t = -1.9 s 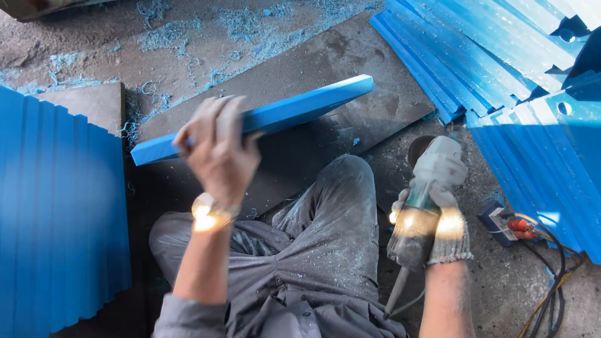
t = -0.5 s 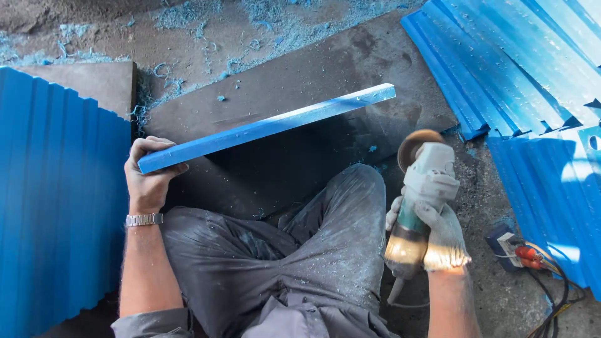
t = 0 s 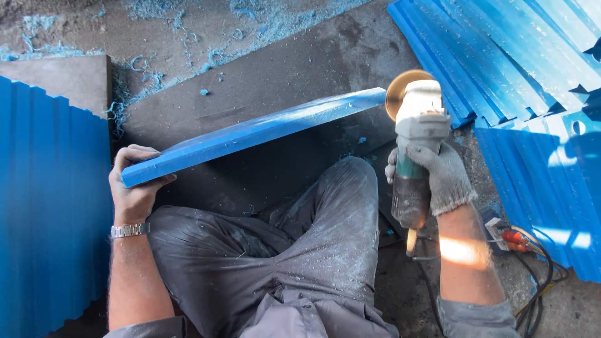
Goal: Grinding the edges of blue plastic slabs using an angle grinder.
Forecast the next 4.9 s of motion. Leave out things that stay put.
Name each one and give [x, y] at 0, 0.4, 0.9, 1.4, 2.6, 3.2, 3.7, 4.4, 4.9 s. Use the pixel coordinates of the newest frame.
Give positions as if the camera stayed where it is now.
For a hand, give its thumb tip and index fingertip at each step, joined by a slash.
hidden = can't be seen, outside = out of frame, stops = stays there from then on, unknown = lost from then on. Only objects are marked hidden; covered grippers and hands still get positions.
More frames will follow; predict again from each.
blue plastic slab: [258, 132] [259, 134] [258, 134] [259, 135] [232, 142] [256, 137] [220, 150] [239, 146] [245, 145]
angle grinder: [416, 148] [413, 145] [389, 149] [332, 164] [275, 190] [297, 184] [249, 206] [206, 220] [228, 225]
left hand: [174, 177]/[153, 159] [175, 176]/[155, 160] [175, 176]/[156, 160] [175, 176]/[156, 160] [177, 181]/[155, 165] [186, 184]/[159, 164] [183, 181]/[154, 166] [177, 183]/[149, 171] [180, 181]/[150, 170]
right hand: [411, 151]/[400, 142] [405, 144]/[398, 132] [380, 151]/[376, 139] [322, 177]/[323, 162] [263, 201]/[267, 182] [286, 195]/[285, 183] [232, 214]/[235, 206] [188, 232]/[195, 219] [213, 239]/[220, 229]

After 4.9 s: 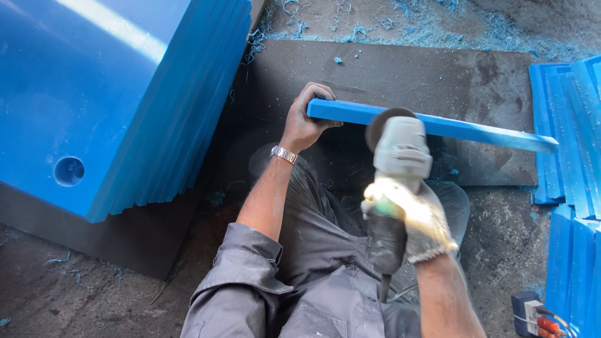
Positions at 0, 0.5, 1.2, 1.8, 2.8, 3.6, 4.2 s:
blue plastic slab: [430, 126] [433, 131] [428, 132] [408, 132] [444, 112] [444, 117] [432, 111]
angle grinder: [394, 183] [352, 191] [596, 229] outside [595, 265] [554, 257] [548, 256]
left hand: [343, 126]/[332, 102] [337, 123]/[331, 109] [341, 136]/[335, 114] [334, 132]/[326, 109] [538, 142]/[552, 124] [539, 152]/[551, 133] [530, 144]/[543, 129]
right hand: [382, 187]/[375, 183] [319, 184]/[316, 173] [560, 218]/[523, 201] [527, 215]/[504, 203] [498, 256]/[532, 259] [480, 264]/[514, 261] [476, 261]/[503, 260]

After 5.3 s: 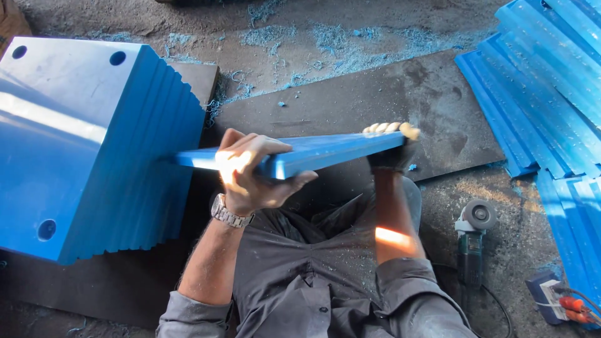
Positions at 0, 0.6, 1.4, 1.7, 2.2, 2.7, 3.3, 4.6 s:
blue plastic slab: [300, 154] [337, 144] [340, 148] [336, 148] [356, 146] [353, 143] [352, 144] [347, 145]
angle grinder: [472, 239] [472, 239] [479, 234] [479, 230] [493, 238] [295, 239] [258, 231] [526, 234]
left hand: [316, 173]/[285, 152] [269, 159]/[263, 144] [283, 167]/[262, 143] [278, 166]/[260, 142] [293, 166]/[271, 143] [288, 164]/[270, 144] [257, 149]/[266, 148] [295, 168]/[269, 143]
right hand: [408, 130]/[393, 138] [453, 123]/[432, 124] [457, 245]/[492, 256] [457, 238]/[488, 247] [475, 266]/[468, 257] [301, 264]/[275, 229] [259, 233]/[243, 223] [539, 228]/[492, 208]

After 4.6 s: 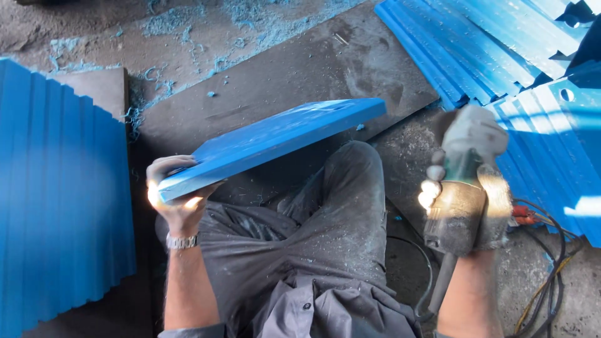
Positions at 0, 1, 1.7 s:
blue plastic slab: [277, 139] [282, 89] [295, 120]
angle grinder: [462, 180] [445, 179] [448, 176]
left hand: [227, 180]/[192, 161] [387, 54]/[400, 26] [321, 142]/[316, 121]
right hand: [471, 172]/[429, 162] [426, 195]/[458, 187] [414, 180]/[434, 171]

